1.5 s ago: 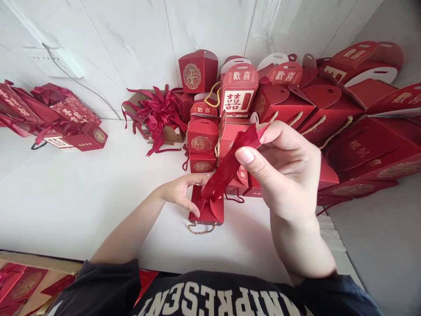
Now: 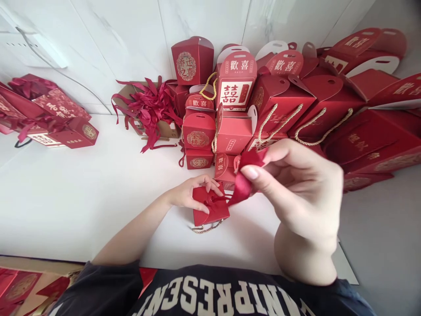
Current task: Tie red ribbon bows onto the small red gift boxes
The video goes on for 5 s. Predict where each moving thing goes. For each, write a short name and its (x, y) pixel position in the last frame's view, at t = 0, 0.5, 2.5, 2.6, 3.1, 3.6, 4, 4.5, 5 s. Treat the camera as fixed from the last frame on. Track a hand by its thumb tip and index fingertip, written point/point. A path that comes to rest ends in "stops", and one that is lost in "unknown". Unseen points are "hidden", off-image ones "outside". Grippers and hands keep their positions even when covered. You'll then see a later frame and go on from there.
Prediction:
small red gift box with petal flaps: (210, 205) (211, 206) (217, 208) (217, 208) (218, 208) (220, 209) (219, 210) (213, 213) (219, 210)
red satin ribbon: (242, 180) (236, 174) (224, 178) (225, 178) (234, 174) (233, 174) (210, 175) (211, 177) (229, 187)
left hand: (209, 215)/(217, 192) (212, 210)/(215, 200) (219, 207)/(218, 201) (219, 207)/(219, 202) (216, 202)/(221, 203) (221, 206)/(222, 204) (221, 207)/(222, 206) stops
right hand: (246, 175)/(262, 176) (244, 163)/(260, 171) (224, 173)/(239, 185) (227, 172)/(241, 184) (237, 171)/(257, 175) (236, 159)/(256, 172) (226, 174)/(226, 185) (223, 194)/(220, 193) (266, 171)/(251, 177)

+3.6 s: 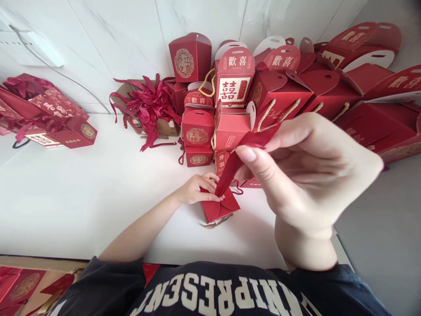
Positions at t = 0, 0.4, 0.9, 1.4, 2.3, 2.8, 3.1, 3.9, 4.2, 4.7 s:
small red gift box with petal flaps: (220, 205) (220, 205) (214, 208) (220, 206) (226, 197) (217, 212) (214, 212) (211, 198) (210, 198) (216, 201)
red satin ribbon: (232, 165) (210, 171) (211, 173) (229, 183) (211, 178) (218, 184) (216, 184) (206, 202) (212, 204) (215, 211)
left hand: (221, 201)/(222, 199) (221, 203)/(222, 201) (221, 201)/(218, 203) (222, 203)/(221, 203) (218, 201)/(216, 205) (221, 202)/(216, 205) (217, 199)/(212, 206) (208, 195)/(211, 197) (208, 193)/(212, 195) (207, 199)/(210, 201)
right hand: (235, 150)/(255, 162) (225, 169)/(225, 181) (223, 190)/(219, 189) (265, 165)/(250, 173) (193, 218)/(192, 218) (228, 191)/(229, 196) (223, 193)/(223, 195) (226, 222)/(215, 228) (223, 239)/(213, 249) (229, 192)/(219, 190)

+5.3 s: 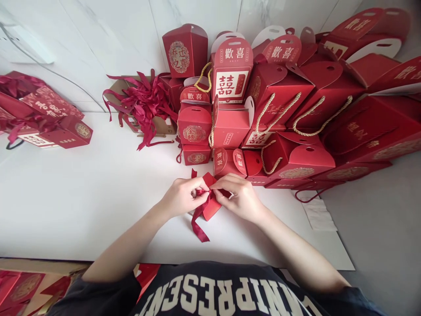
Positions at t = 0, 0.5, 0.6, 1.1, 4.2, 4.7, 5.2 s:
red satin ribbon: (203, 204) (203, 203) (203, 203) (209, 194) (222, 203) (222, 204) (225, 201)

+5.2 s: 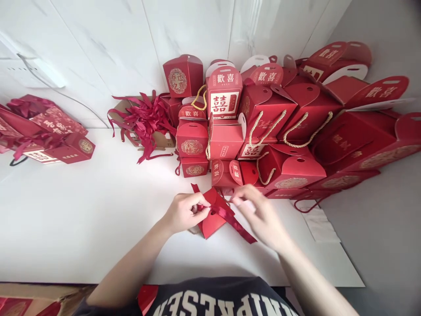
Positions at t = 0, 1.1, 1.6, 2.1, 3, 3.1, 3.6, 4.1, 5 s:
small red gift box with petal flaps: (213, 214) (210, 215) (210, 216) (209, 217) (210, 218) (212, 219) (210, 219) (210, 219) (204, 211)
red satin ribbon: (224, 213) (210, 211) (209, 211) (206, 213) (207, 215) (210, 215) (213, 214) (205, 216) (202, 207)
left hand: (207, 208)/(205, 209) (199, 205)/(198, 205) (194, 213)/(183, 220) (193, 208)/(181, 219) (188, 227)/(187, 231) (194, 226)/(192, 234) (207, 207)/(212, 215) (196, 220)/(191, 227) (189, 206)/(180, 212)

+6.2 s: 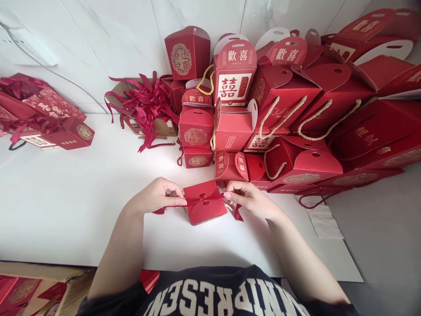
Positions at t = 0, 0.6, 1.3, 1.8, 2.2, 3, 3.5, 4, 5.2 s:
left hand: (188, 202)/(181, 206) (198, 206)/(199, 206) (200, 188)/(201, 195) (209, 206)/(205, 205) (210, 206)/(206, 205) (205, 197)/(197, 197) (181, 200)/(186, 189) (192, 203)/(187, 207) (186, 210)/(191, 181)
right hand: (225, 194)/(232, 202) (225, 192)/(232, 202) (231, 198)/(231, 207) (220, 201)/(212, 200) (213, 201)/(202, 200) (218, 191)/(218, 196) (230, 201)/(224, 196) (219, 205)/(227, 210) (219, 211)/(223, 184)

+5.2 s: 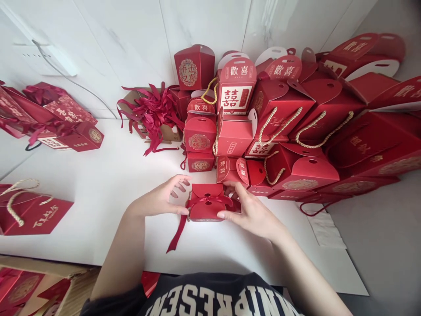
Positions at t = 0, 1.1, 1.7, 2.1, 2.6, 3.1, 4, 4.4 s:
small red gift box with petal flaps: (207, 203) (259, 240) (253, 236) (252, 235) (249, 232) (248, 231) (245, 231) (243, 231)
red satin ribbon: (205, 199) (248, 234) (246, 230) (245, 228) (242, 226) (241, 226) (239, 225) (236, 225)
red gift box with gold rope handles: (33, 211) (33, 211) (154, 161) (162, 147) (154, 145) stops
red gift box with cream double-happiness panel: hidden (47, 208) (47, 208) (47, 208) (97, 196) (192, 174) (201, 172) (200, 175)
left hand: (188, 211)/(194, 184) (66, 213)/(61, 199) (149, 152)/(144, 147) (151, 133)/(141, 126) (105, 185)/(79, 179) (197, 168)/(193, 168) (198, 165)/(190, 156) unknown
right hand: (220, 213)/(224, 187) (273, 252)/(257, 213) (266, 252)/(251, 210) (265, 250)/(248, 209) (259, 246)/(246, 207) (258, 247)/(245, 207) (257, 245)/(243, 206) (252, 241)/(241, 205)

